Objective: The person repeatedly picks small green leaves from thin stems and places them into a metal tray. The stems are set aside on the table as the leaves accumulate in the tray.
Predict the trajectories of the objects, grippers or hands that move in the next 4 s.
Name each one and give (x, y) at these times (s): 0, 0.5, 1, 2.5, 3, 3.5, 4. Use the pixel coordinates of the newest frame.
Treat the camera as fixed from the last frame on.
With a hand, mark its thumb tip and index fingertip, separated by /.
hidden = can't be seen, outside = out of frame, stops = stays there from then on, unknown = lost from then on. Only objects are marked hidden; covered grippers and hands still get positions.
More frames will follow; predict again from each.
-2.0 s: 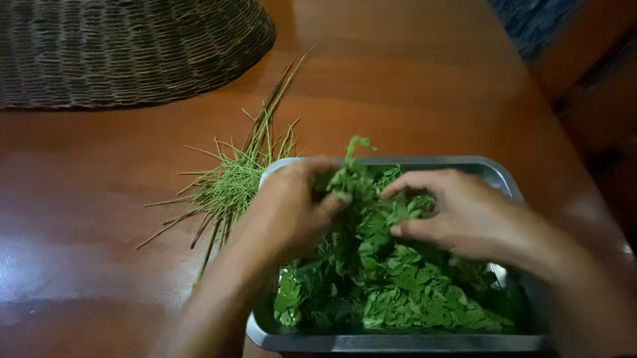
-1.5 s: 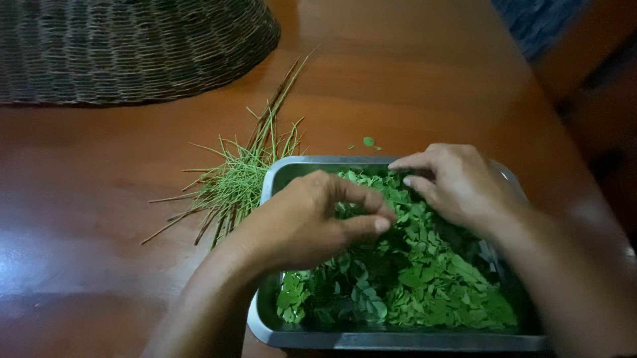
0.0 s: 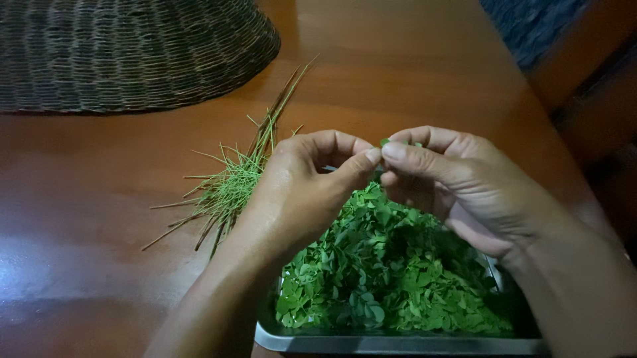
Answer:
heap of small green leaves: (383, 266) (383, 266) (383, 266) (383, 266) (383, 266) (375, 257) (393, 246)
thin leafy sprig: (384, 148) (384, 139) (346, 140) (271, 154) hidden hidden hidden
left hand: (375, 155)/(372, 164) (349, 132)/(367, 147) (330, 135)/(351, 147) (253, 121)/(273, 139) (225, 175)/(221, 171) (273, 159)/(274, 156) (321, 172)/(324, 173)
right hand: (399, 150)/(388, 154) (421, 134)/(417, 142) (402, 163)/(393, 170) (382, 204)/(384, 216) (360, 324)/(325, 237) (375, 242)/(358, 216) (399, 161)/(398, 187)

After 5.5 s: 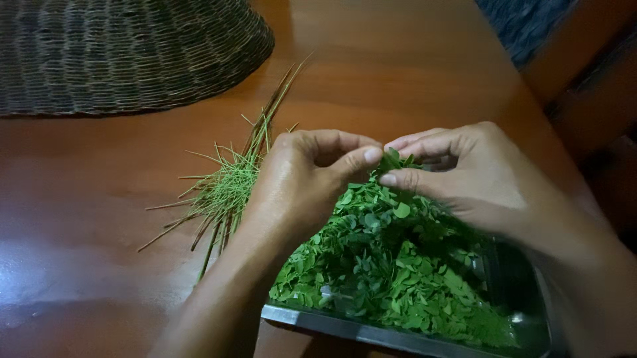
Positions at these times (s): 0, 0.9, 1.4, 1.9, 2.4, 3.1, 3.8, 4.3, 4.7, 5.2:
heap of small green leaves: (388, 261) (388, 261) (388, 261) (380, 241) (373, 244) (382, 259) stops
thin leafy sprig: (390, 159) (233, 145) hidden hidden hidden hidden hidden hidden hidden hidden
thin leafy sprig: hidden hidden hidden hidden hidden (366, 135) (391, 144) (394, 138) (401, 126) (405, 124)
left hand: (376, 152)/(374, 152) (227, 132)/(237, 146) (245, 161)/(238, 150) (262, 170)/(257, 158) (343, 161)/(347, 156) (352, 137)/(356, 142) (368, 135)/(366, 128) (381, 138)/(384, 130) (391, 134)/(390, 118) (389, 131)/(387, 112)
right hand: (389, 178)/(391, 165) (380, 212)/(385, 189) (301, 257)/(293, 197) (325, 257)/(303, 236) (353, 163)/(344, 173) (385, 184)/(381, 174) (411, 144)/(398, 141) (423, 132)/(408, 137) (434, 112)/(416, 129) (431, 110)/(411, 126)

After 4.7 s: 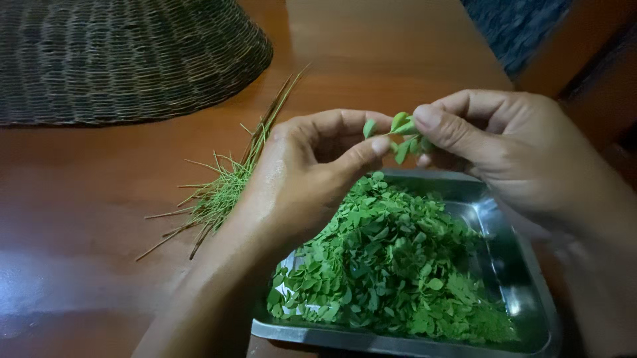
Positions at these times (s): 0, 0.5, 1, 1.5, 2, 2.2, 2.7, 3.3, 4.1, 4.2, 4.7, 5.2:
thin leafy sprig: (398, 132) (402, 131) (374, 154) (345, 143) (253, 137) hidden hidden hidden hidden hidden hidden hidden
tiny sprig with oval leaves: hidden hidden hidden (363, 208) (358, 232) (354, 218) (354, 160) (400, 132) (413, 117) (412, 120) (391, 132) (383, 125)
left hand: (389, 140)/(387, 125) (387, 137)/(384, 119) (377, 166)/(363, 133) (351, 209)/(344, 189) (341, 237)/(339, 220) (339, 225)/(334, 207) (332, 166)/(325, 151) (378, 138)/(372, 121) (402, 125)/(402, 122) (397, 131)/(398, 127) (369, 142)/(372, 141) (359, 140)/(365, 142)
right hand: (430, 119)/(412, 135) (427, 117)/(408, 133) (386, 150)/(374, 148) (355, 140)/(349, 140) (251, 132)/(248, 131) (264, 136)/(271, 137) (347, 171)/(344, 170) (427, 118)/(408, 134) (431, 90)/(410, 132) (431, 94)/(412, 131) (413, 101)/(386, 141) (411, 90)/(382, 137)

